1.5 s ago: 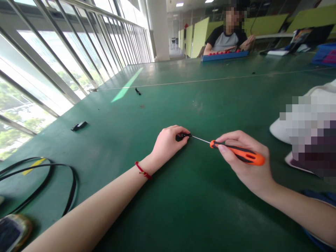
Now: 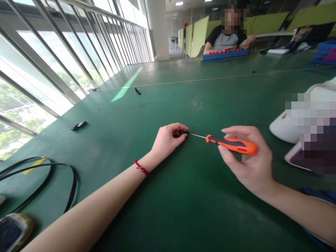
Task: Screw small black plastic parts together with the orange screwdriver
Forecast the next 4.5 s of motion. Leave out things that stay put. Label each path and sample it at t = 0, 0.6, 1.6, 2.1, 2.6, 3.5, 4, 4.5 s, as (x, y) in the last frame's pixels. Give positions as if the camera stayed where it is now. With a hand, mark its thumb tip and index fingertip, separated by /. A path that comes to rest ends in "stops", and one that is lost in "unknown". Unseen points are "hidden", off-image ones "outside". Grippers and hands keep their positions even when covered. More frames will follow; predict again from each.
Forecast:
orange and black screwdriver: (228, 143) (233, 149) (233, 146) (233, 149) (233, 146) (232, 149) (231, 146) (235, 140)
right hand: (219, 148)/(224, 135) (217, 147)/(219, 140) (220, 148)/(227, 131) (218, 147)/(221, 137) (221, 144)/(224, 136) (218, 147)/(225, 130) (218, 145)/(223, 136) (221, 144)/(232, 126)

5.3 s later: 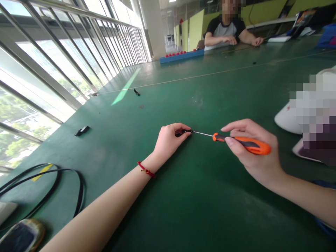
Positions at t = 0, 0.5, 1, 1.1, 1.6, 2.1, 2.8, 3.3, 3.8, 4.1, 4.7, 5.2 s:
orange and black screwdriver: (237, 142) (235, 136) (237, 145) (237, 144) (232, 144) (226, 138) (235, 145) (235, 144) (234, 144) (234, 144) (230, 139) (233, 146)
left hand: (189, 133)/(191, 131) (190, 132)/(191, 131) (189, 133)/(191, 131) (189, 133)/(191, 131) (184, 130)/(184, 129) (188, 134)/(187, 123) (187, 133)/(187, 132) stops
right hand: (222, 140)/(225, 131) (223, 140)/(230, 123) (222, 142)/(227, 129) (222, 141)/(224, 135) (217, 145)/(216, 139) (216, 143)/(212, 135) (223, 146)/(221, 144) (223, 141)/(221, 143) (219, 142)/(221, 133) (221, 142)/(225, 130) (221, 148)/(223, 132) (220, 145)/(222, 130)

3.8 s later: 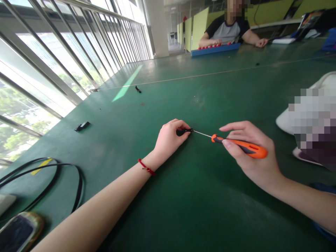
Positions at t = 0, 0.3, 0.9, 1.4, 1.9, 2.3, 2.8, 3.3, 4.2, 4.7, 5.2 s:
right hand: (220, 142)/(223, 133) (222, 142)/(227, 129) (222, 147)/(225, 131) (222, 144)/(225, 130) (221, 143)/(224, 136) (221, 144)/(224, 134) (223, 143)/(230, 127) (221, 143)/(224, 135) (221, 145)/(229, 125) (218, 145)/(220, 133) (221, 145)/(227, 126)

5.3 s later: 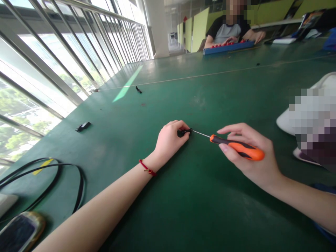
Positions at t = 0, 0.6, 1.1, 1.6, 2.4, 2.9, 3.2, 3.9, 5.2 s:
orange and black screwdriver: (233, 146) (236, 146) (236, 143) (239, 138) (235, 146) (234, 141) (213, 150) (210, 151) (221, 142)
right hand: (219, 146)/(222, 133) (222, 145)/(229, 127) (221, 143)/(224, 135) (225, 142)/(233, 123) (221, 145)/(222, 135) (219, 144)/(219, 135) (212, 157)/(204, 147) (219, 158)/(201, 148) (211, 147)/(210, 144)

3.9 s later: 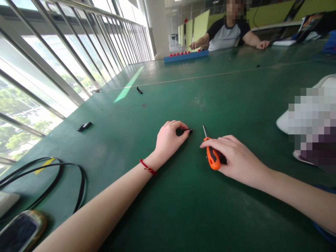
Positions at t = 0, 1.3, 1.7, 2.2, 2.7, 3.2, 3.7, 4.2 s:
orange and black screwdriver: (211, 151) (221, 142) (218, 148) (218, 150) (217, 147) (215, 150) stops
small black plastic part: (185, 131) (187, 130) (187, 131) (187, 131) (185, 129) (113, 126) (109, 131) (109, 131)
thin black plastic piece: hidden hidden (204, 149) (202, 151) (180, 133) hidden hidden hidden
left hand: (187, 131)/(188, 131) (190, 130)/(190, 130) (202, 153)/(201, 151) (200, 154)/(200, 153) (184, 133)/(184, 133) (118, 126)/(115, 128) (105, 127)/(102, 128) (109, 130)/(104, 131)
right hand: (219, 159)/(202, 148) (211, 147)/(210, 144) (208, 154)/(206, 149) (207, 155)/(205, 152) (210, 154)/(204, 150) (209, 156)/(203, 152) stops

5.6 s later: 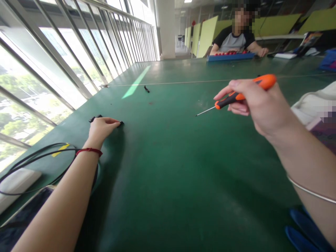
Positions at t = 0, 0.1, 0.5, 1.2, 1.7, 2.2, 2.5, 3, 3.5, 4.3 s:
orange and black screwdriver: (237, 94) (236, 91) (228, 88) (214, 103) (216, 102) (214, 101) (214, 103) stops
small black plastic part: (120, 124) (120, 122) (187, 127) (193, 131) stops
left hand: (121, 124)/(118, 123) (122, 121)/(119, 121) (187, 127)/(187, 128) (194, 134)/(198, 132) (193, 134)/(198, 133) (194, 134)/(197, 131) (194, 134)/(194, 133) stops
right hand: (226, 87)/(219, 100) (226, 84)/(227, 90) (223, 73)/(226, 84) (211, 93)/(216, 99) (213, 92)/(218, 99) (210, 94)/(213, 92) (208, 86)/(212, 99) (211, 92)/(214, 97) (212, 93)/(217, 99) (211, 92)/(220, 99)

